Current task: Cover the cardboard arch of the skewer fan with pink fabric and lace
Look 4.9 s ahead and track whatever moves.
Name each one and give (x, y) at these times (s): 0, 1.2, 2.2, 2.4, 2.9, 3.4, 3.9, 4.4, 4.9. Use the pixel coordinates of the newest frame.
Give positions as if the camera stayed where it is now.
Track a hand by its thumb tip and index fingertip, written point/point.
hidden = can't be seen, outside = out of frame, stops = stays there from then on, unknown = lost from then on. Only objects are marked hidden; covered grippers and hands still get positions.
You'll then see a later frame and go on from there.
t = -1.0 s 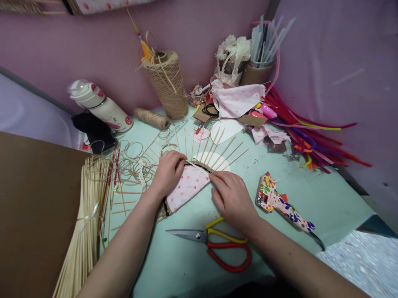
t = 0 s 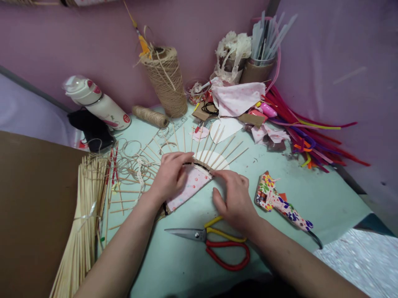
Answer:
floral-patterned hot glue gun: (277, 200) (277, 200) (277, 200) (277, 200) (277, 200) (277, 200) (274, 199) (236, 187) (256, 184)
cream lace strip: (188, 163) (187, 165) (187, 165) (187, 166) (185, 165) (177, 162) (181, 161) (175, 167) (176, 163)
left hand: (187, 168)/(199, 154) (194, 173)/(210, 157) (194, 174)/(209, 156) (194, 175)/(209, 155) (193, 174)/(206, 154) (183, 162)/(188, 154) (184, 159)/(190, 154) (184, 167)/(187, 149) (181, 160)/(187, 150)
right hand: (224, 187)/(221, 173) (218, 187)/(214, 172) (217, 183)/(213, 166) (216, 183)/(210, 169) (215, 183)/(210, 166) (280, 207)/(284, 191) (284, 203)/(282, 190) (247, 196)/(241, 183) (264, 192)/(262, 180)

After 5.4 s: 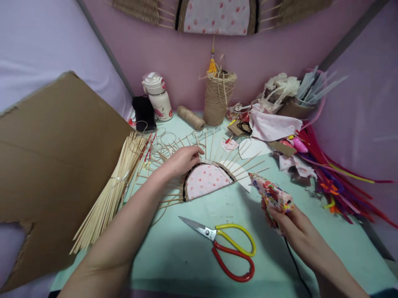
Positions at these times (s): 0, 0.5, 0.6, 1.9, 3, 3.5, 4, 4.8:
floral-patterned hot glue gun: (274, 197) (244, 178) (241, 176) (233, 166) (233, 166) (233, 166) (231, 166) (229, 164)
left hand: (206, 158)/(211, 155) (206, 162)/(214, 158) (203, 159)/(213, 158) (225, 157)/(226, 160) (223, 156)/(226, 160) (223, 156)/(226, 160) (222, 156)/(225, 159) (218, 157)/(221, 158)
right hand: (275, 205)/(272, 210) (244, 183)/(251, 198) (242, 182)/(249, 196) (236, 172)/(255, 180) (236, 170)/(257, 180) (237, 169)/(258, 181) (234, 169)/(258, 180) (232, 167)/(254, 180)

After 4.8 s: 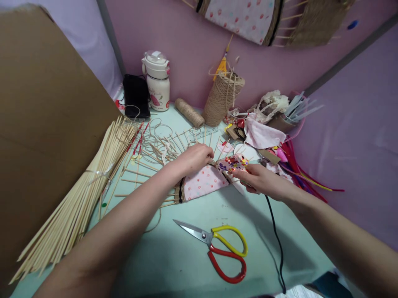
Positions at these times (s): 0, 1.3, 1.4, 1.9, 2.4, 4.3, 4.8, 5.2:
floral-patterned hot glue gun: (234, 166) (266, 170) (268, 168) (263, 167) (261, 168) (266, 178) (260, 177) (256, 177)
long translucent glue stick: hidden hidden hidden hidden (385, 243) (379, 236) (369, 228) (351, 201)
cream lace strip: (211, 161) hidden hidden (164, 151) stops
left hand: (217, 157)/(219, 159) (306, 104)/(303, 100) (305, 106)/(304, 108) unknown
right hand: (237, 169)/(255, 183) (275, 185)/(262, 179) (275, 186)/(263, 179) (267, 177)/(265, 178) (271, 180)/(267, 177) (276, 181)/(290, 190) unknown

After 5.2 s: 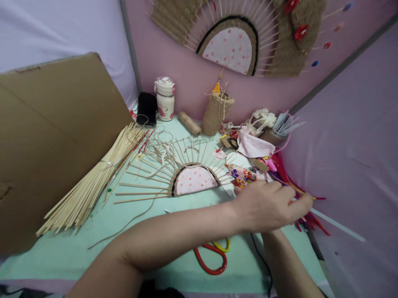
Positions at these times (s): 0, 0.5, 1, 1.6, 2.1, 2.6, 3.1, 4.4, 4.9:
floral-patterned hot glue gun: (241, 178) (236, 177) (225, 172) (226, 170) (226, 170) (224, 168) (222, 166) (213, 161) (252, 178)
long translucent glue stick: (317, 200) (303, 176) (283, 159) (277, 150) (275, 148) (273, 145) (270, 141) (260, 131) (304, 187)
cream lace strip: (165, 155) (199, 163) (205, 163) (205, 164) (204, 163) (203, 163) (200, 162) (196, 163) (195, 161)
left hand: (300, 200)/(311, 194) (207, 163)/(204, 164) (210, 159)/(208, 163) (210, 160)/(208, 164) (209, 160)/(208, 164) (206, 160)/(207, 163) (201, 160)/(207, 161) (195, 162)/(200, 162) (196, 159)/(201, 161)

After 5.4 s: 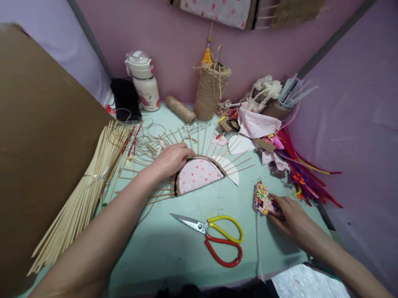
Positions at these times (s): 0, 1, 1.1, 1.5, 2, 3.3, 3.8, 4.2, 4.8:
cream lace strip: (190, 157) (188, 160) (188, 160) (187, 160) (200, 158) (191, 161) (196, 161) (197, 160) (192, 158)
left hand: (193, 155)/(202, 157) (191, 165)/(196, 164) (190, 165)/(195, 163) (192, 165)/(193, 150) (199, 163)/(210, 148) (192, 165)/(200, 149) (195, 165)/(206, 148) (195, 165)/(207, 147) (193, 168)/(201, 146)
right hand: (279, 211)/(274, 197) (225, 175)/(218, 166) (225, 175)/(217, 165) (224, 173)/(218, 160) (226, 166)/(220, 158) (220, 159)/(210, 153) (218, 165)/(211, 164) (217, 164)/(210, 162) (214, 160)/(206, 158)

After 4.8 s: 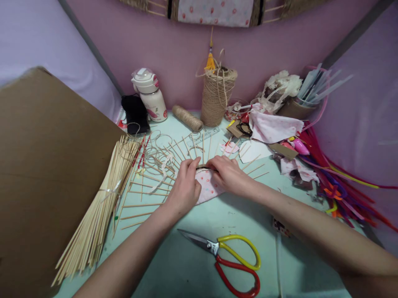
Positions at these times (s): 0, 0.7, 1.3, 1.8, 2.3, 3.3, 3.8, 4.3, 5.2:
floral-patterned hot glue gun: (280, 223) (280, 223) (280, 223) (280, 223) (280, 223) (280, 223) (280, 223) (280, 223) (287, 219)
long translucent glue stick: (280, 265) (280, 265) (280, 265) (280, 265) (280, 265) (280, 265) (280, 265) (280, 265) (278, 274)
cream lace strip: (199, 170) (197, 171) (196, 171) (198, 170) (203, 169) (196, 171) (181, 180) (169, 171) (179, 184)
left hand: (200, 180)/(208, 157) (198, 181)/(204, 156) (198, 181)/(203, 155) (202, 178)/(207, 155) (205, 176)/(213, 155) (203, 177)/(204, 153) (188, 183)/(187, 164) (174, 181)/(180, 169) (188, 185)/(191, 190)
right hand: (223, 171)/(214, 168) (216, 171)/(207, 169) (217, 171)/(206, 166) (232, 169)/(222, 159) (234, 171)/(225, 162) (218, 165)/(205, 159) (216, 169)/(203, 167) (300, 212)/(299, 202) (298, 230)/(298, 213)

